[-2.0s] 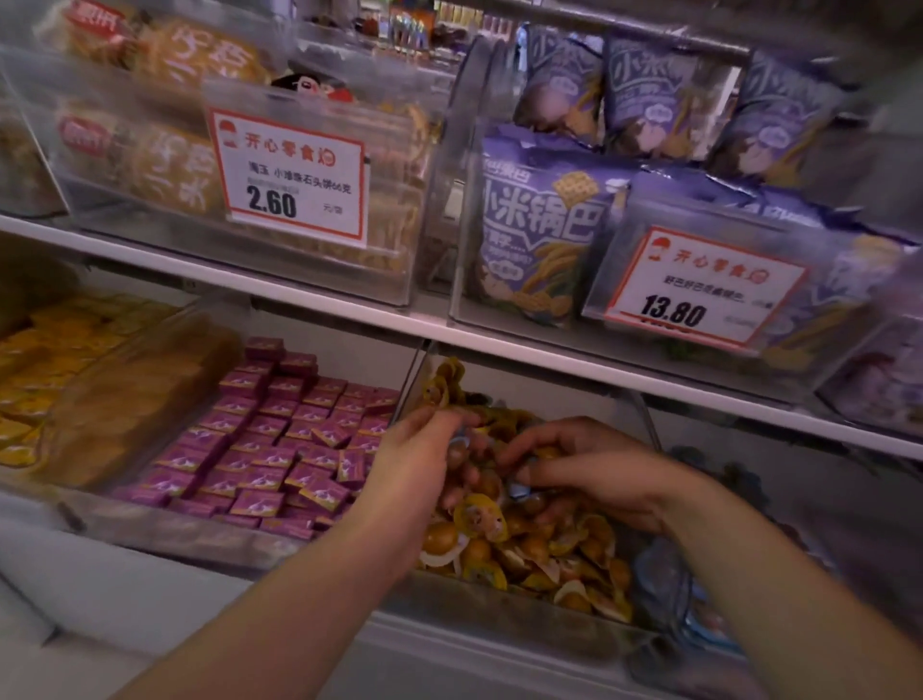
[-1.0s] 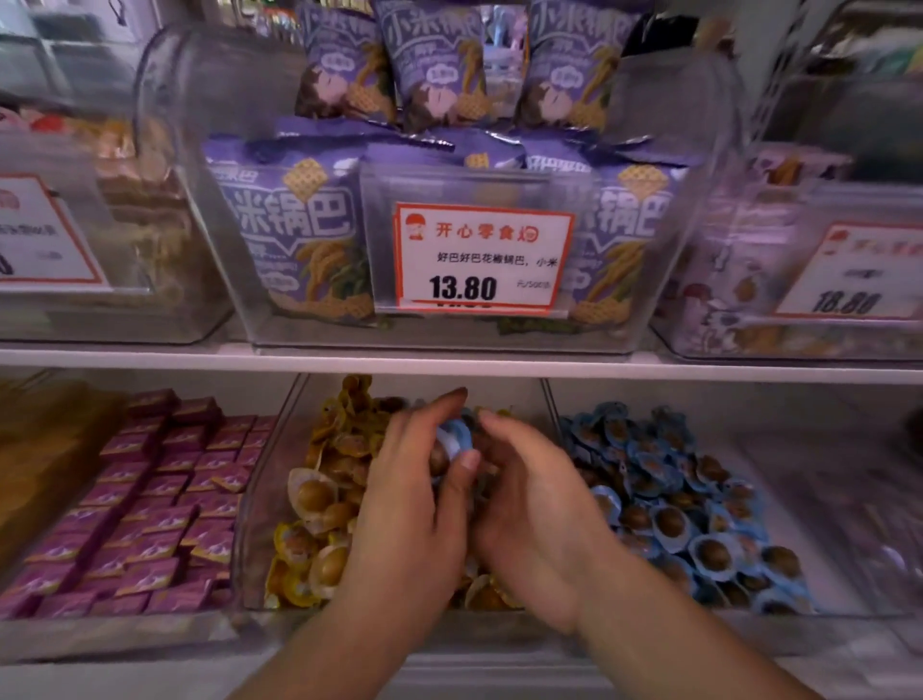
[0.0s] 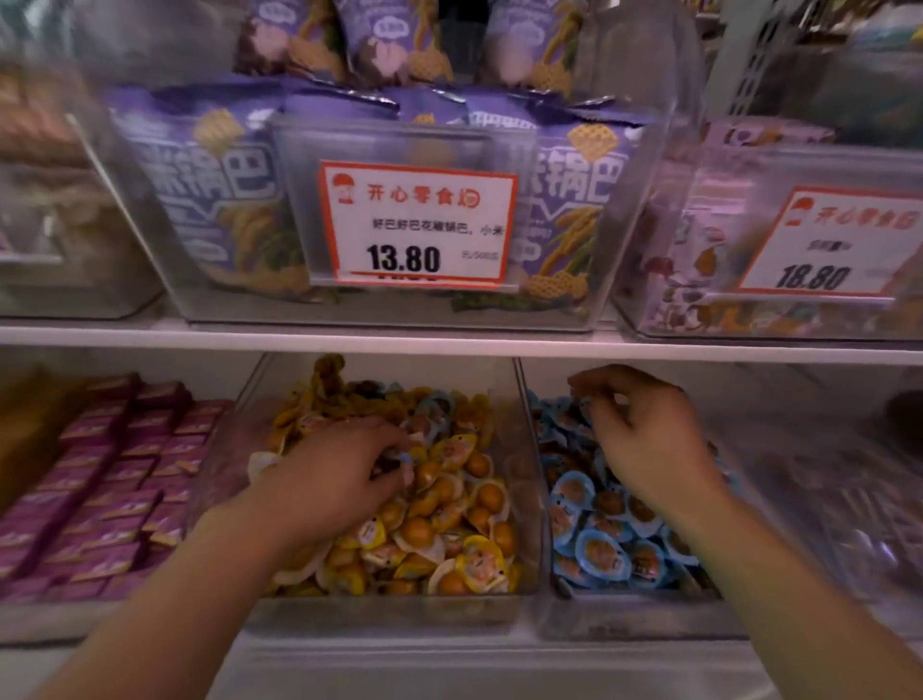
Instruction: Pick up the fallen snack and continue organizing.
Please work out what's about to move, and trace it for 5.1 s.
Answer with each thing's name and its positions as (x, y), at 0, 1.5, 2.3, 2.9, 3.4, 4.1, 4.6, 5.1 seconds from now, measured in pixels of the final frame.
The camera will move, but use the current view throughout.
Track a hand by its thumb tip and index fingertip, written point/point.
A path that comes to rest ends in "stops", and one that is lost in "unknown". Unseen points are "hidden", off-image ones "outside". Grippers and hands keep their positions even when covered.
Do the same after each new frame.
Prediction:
handful of blue egg snack packs: hidden (415, 445) (443, 442) hidden hidden hidden hidden hidden
left hand: (413, 470)/(418, 441) (397, 502)/(380, 427) (429, 423)/(443, 378) (514, 471)/(525, 452) (449, 505)/(446, 493) (355, 499)/(339, 421) (365, 496)/(274, 395) (339, 459)/(271, 380)
right hand: (595, 394)/(568, 386) (408, 430)/(387, 406) (450, 392)/(399, 404) (653, 427)/(640, 435) (567, 390)/(548, 405) (379, 362)/(393, 380) unknown

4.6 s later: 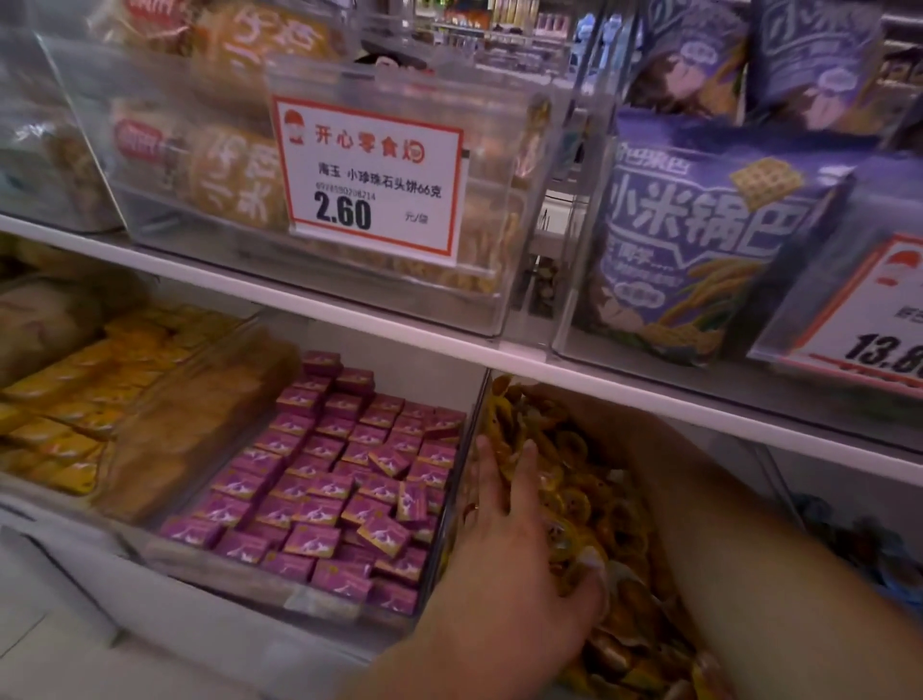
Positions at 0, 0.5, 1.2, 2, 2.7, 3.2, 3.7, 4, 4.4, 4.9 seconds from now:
handful of blue egg snack packs: hidden hidden hidden (609, 563) (603, 502) (607, 508) (639, 493) (799, 579) (912, 569) hidden
blue egg snack pack: hidden hidden hidden hidden (677, 583) (656, 602) (730, 571) (807, 628) hidden hidden
left hand: (609, 568)/(526, 427) (607, 525)/(521, 409) (641, 588)/(635, 487) (596, 534)/(612, 530) (618, 516)/(590, 482) (615, 517)/(600, 492) (648, 500)/(633, 474) (802, 562)/(782, 516) (747, 517)/(775, 507) (736, 615)/(712, 569)

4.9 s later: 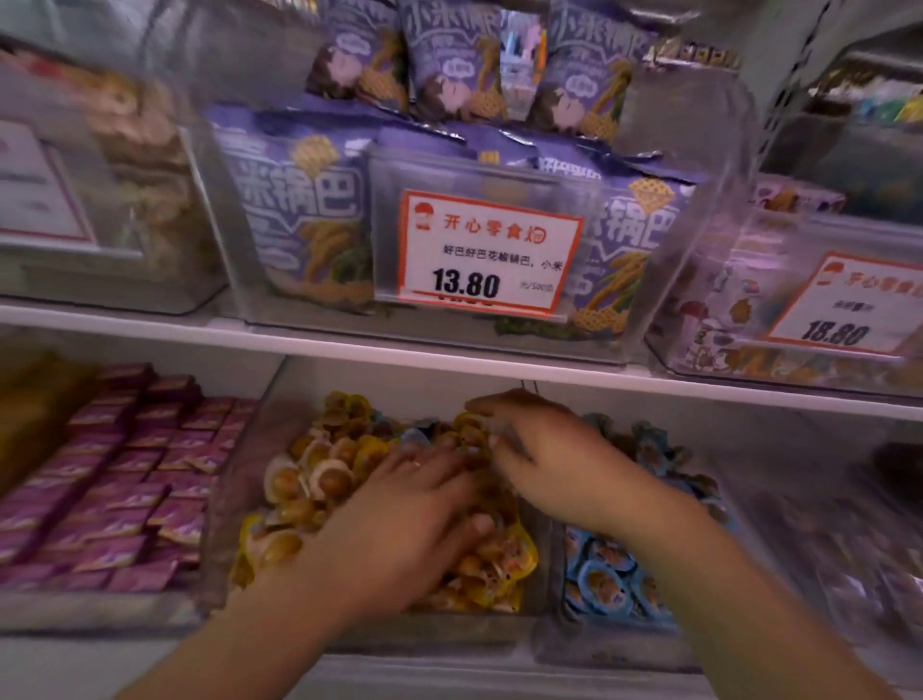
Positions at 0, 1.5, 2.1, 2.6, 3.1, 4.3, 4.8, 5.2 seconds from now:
handful of blue egg snack packs: hidden (404, 420) (427, 456) (580, 452) hidden hidden hidden hidden
handful of blue egg snack packs: hidden hidden hidden hidden hidden hidden (406, 456) (390, 501)
left hand: (483, 515)/(485, 486) (411, 509)/(401, 490) (397, 416)/(403, 410) (528, 444)/(538, 386) (441, 494)/(441, 477) (360, 520)/(384, 479) (345, 444)/(335, 382) (405, 531)/(409, 455)
right hand: (488, 431)/(461, 397) (394, 424)/(404, 417) (427, 428)/(419, 444) (552, 408)/(546, 403) (644, 398)/(631, 403) (361, 468)/(365, 450) (363, 443)/(357, 426) (431, 493)/(398, 476)

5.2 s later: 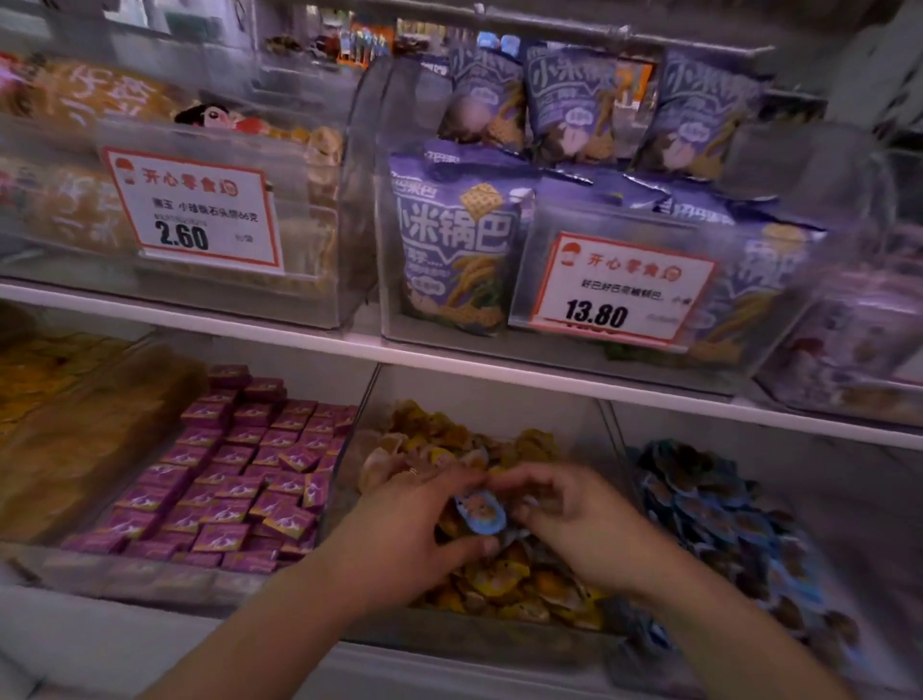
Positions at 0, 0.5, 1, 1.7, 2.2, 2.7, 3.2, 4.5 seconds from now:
handful of blue egg snack packs: (480, 511) hidden hidden (522, 501) (648, 466) hidden hidden hidden
left hand: (498, 541)/(495, 468) (477, 483)/(485, 477) (499, 473)/(508, 461) (497, 443)/(509, 443) (617, 499)/(597, 409) (597, 523)/(591, 519) (479, 525)/(467, 489) (469, 493)/(466, 442)
right hand: (515, 507)/(484, 488) (540, 559)/(542, 532) (536, 508)/(549, 519) (535, 472)/(497, 472) (610, 456)/(619, 444) (809, 473)/(784, 464) (493, 422)/(489, 406) (519, 490)/(456, 466)

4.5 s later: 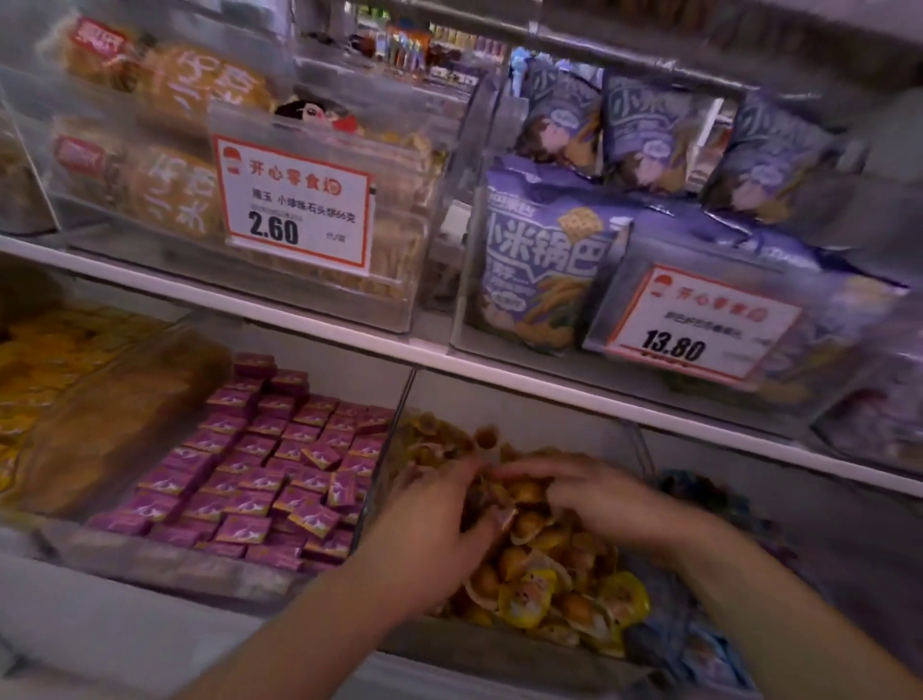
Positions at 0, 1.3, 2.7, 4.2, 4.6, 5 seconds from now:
blue egg snack pack: hidden (457, 441) (450, 442) (452, 442) (419, 448) (414, 442)
left hand: (504, 508)/(500, 455) (475, 420)/(477, 435) (471, 435)/(470, 425) (453, 431)/(450, 435) (422, 440)/(429, 435) (410, 430)/(424, 424)
right hand: (550, 508)/(488, 479) (531, 439)/(519, 430) (539, 473)/(525, 422) (497, 461)/(495, 473) (461, 466)/(465, 467) (453, 424)/(440, 433)

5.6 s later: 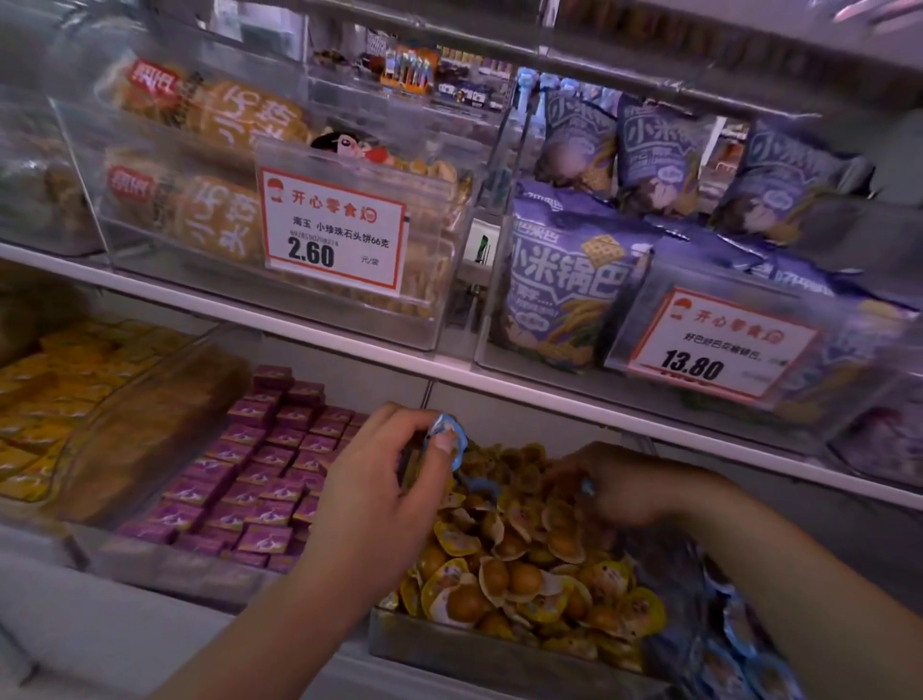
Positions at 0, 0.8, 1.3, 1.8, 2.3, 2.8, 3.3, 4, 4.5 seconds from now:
blue egg snack pack: (447, 440) (481, 451) (699, 545) hidden hidden hidden hidden hidden hidden
blue egg snack pack: (587, 486) (539, 443) (730, 592) hidden hidden hidden hidden hidden hidden
pale-rimmed egg snack pack: hidden hidden hidden hidden hidden hidden hidden (510, 437) (469, 496)
left hand: (445, 433)/(455, 427) (481, 449)/(492, 440) (642, 573)/(640, 498) (564, 539)/(567, 530) (419, 515)/(447, 478) (412, 516)/(447, 488) (410, 519)/(449, 492) (443, 490)/(462, 463) (472, 506)/(475, 473)
right hand: (573, 501)/(536, 489) (536, 418)/(528, 444) (686, 517)/(668, 495) (788, 498)/(771, 485) (404, 486)/(398, 483) (544, 503)/(546, 499) (436, 496)/(421, 450) (512, 462)/(499, 440) (508, 522)/(495, 505)

